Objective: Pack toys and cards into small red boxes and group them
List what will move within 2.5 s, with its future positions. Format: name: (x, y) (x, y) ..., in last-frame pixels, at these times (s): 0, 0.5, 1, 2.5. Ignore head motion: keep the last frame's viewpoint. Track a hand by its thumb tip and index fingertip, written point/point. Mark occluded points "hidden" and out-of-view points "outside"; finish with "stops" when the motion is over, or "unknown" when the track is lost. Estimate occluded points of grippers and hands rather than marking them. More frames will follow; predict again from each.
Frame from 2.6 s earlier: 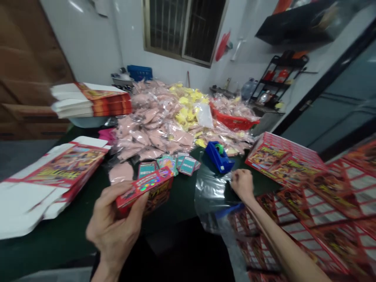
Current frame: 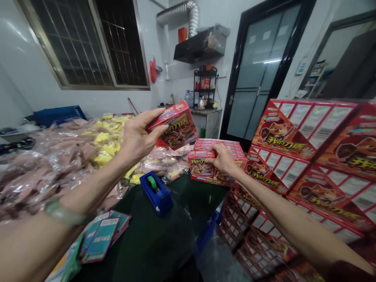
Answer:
small red toy box: (176, 126) (202, 129) (203, 131) (204, 162)
left hand: (166, 127)/(166, 112) (194, 125)/(196, 115) (199, 120)/(203, 114) (207, 162)/(207, 148)
right hand: (207, 157)/(210, 152) (212, 160)/(212, 157) (217, 163)/(212, 157) (204, 165)/(212, 147)

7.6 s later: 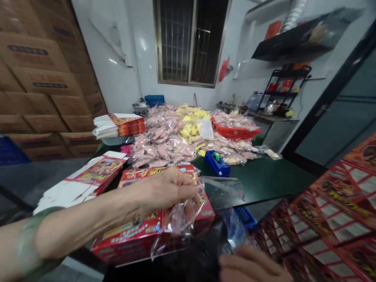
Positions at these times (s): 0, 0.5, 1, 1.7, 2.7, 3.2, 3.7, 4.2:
clear plastic bag: (188, 223) (182, 220) (157, 201) (144, 182) (124, 198) (129, 198) stops
left hand: (207, 194)/(201, 208) (168, 204)/(153, 213) (141, 188)/(144, 186) (134, 160)/(126, 164) (122, 164)/(127, 173) (126, 169)/(130, 180) (130, 167)/(132, 180) (128, 167)/(137, 172)
right hand: (225, 277)/(206, 264) outside (169, 166)/(178, 175) (134, 153)/(136, 150) (125, 164)/(123, 165) (135, 157)/(134, 165) (133, 163)/(135, 171) (134, 160)/(132, 164)

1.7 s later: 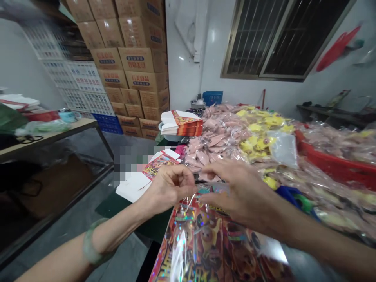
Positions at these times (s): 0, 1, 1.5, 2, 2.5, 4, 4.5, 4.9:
clear plastic bag: (214, 239) (190, 254) (194, 250) (195, 249) (196, 248) (198, 245) (198, 241) (200, 242)
left hand: (201, 191)/(191, 190) (190, 194)/(192, 205) (192, 200)/(194, 215) (195, 197)/(195, 214) (194, 197)/(201, 205) (192, 205)/(202, 209) (195, 197)/(199, 202) (197, 194)/(199, 199)
right hand: (205, 185)/(207, 178) (195, 199)/(192, 198) (203, 186)/(201, 195) (200, 195)/(199, 202) (202, 191)/(198, 193) (205, 191)/(204, 203) (205, 187)/(200, 187) (202, 190)/(205, 196)

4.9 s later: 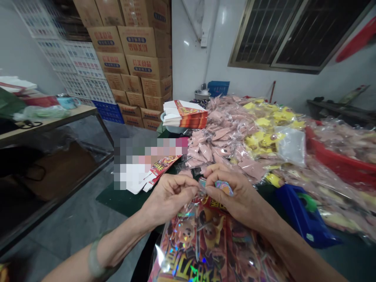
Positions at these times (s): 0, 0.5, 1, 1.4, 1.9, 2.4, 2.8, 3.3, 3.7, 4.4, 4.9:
clear plastic bag: (203, 241) (195, 245) (194, 258) (198, 254) (199, 256) (202, 251) (201, 256) (201, 256) (202, 259) stops
left hand: (201, 190)/(202, 195) (179, 194)/(177, 182) (198, 213)/(205, 210) (196, 201)/(199, 206) (198, 205)/(200, 219) (196, 206)/(197, 216) (197, 207)/(203, 214) (199, 206)/(205, 212) (198, 207)/(203, 218) (196, 203)/(202, 215) (195, 201)/(201, 212)
right hand: (206, 187)/(209, 193) (213, 207)/(202, 200) (216, 218)/(203, 209) (211, 207)/(200, 200) (204, 199)/(202, 209) (214, 184)/(211, 192) (203, 201)/(200, 207) (204, 201)/(202, 210) (207, 200)/(207, 215) (204, 203)/(209, 216) (203, 200)/(202, 211)

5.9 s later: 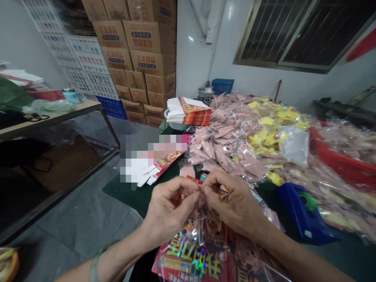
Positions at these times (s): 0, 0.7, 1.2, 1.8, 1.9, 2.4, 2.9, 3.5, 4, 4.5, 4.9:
left hand: (200, 194)/(199, 195) (194, 180)/(191, 192) (195, 181)/(192, 190) (196, 199)/(199, 216) (200, 200)/(205, 209) (199, 198)/(202, 203) (202, 199)/(204, 205) (201, 206)/(204, 219) (194, 212)/(197, 224) (197, 209)/(201, 221) (199, 203)/(203, 212)
right hand: (208, 188)/(208, 198) (215, 179)/(216, 193) (200, 191)/(203, 196) (208, 202)/(200, 196) (208, 204)/(200, 196) (209, 201)/(201, 193) (212, 199)/(203, 195) (210, 190)/(208, 201) (207, 198)/(205, 208) (218, 182)/(215, 192) (208, 202)/(198, 199)

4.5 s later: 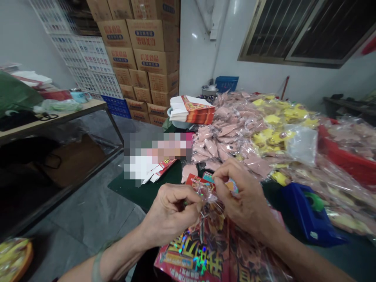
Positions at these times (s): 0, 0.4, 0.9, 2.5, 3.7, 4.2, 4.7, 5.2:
clear plastic bag: (207, 241) (207, 242) (211, 233) outside outside (227, 250) (227, 230) (190, 227)
left hand: (199, 207)/(203, 218) (201, 200)/(205, 210) (208, 188)/(206, 182) (178, 201)/(180, 205) (189, 219)/(186, 220) (201, 189)/(198, 198) (198, 186)/(199, 191) (189, 186)/(194, 195)
right hand: (220, 180)/(217, 190) (210, 199)/(200, 196) (216, 181)/(214, 197) unknown

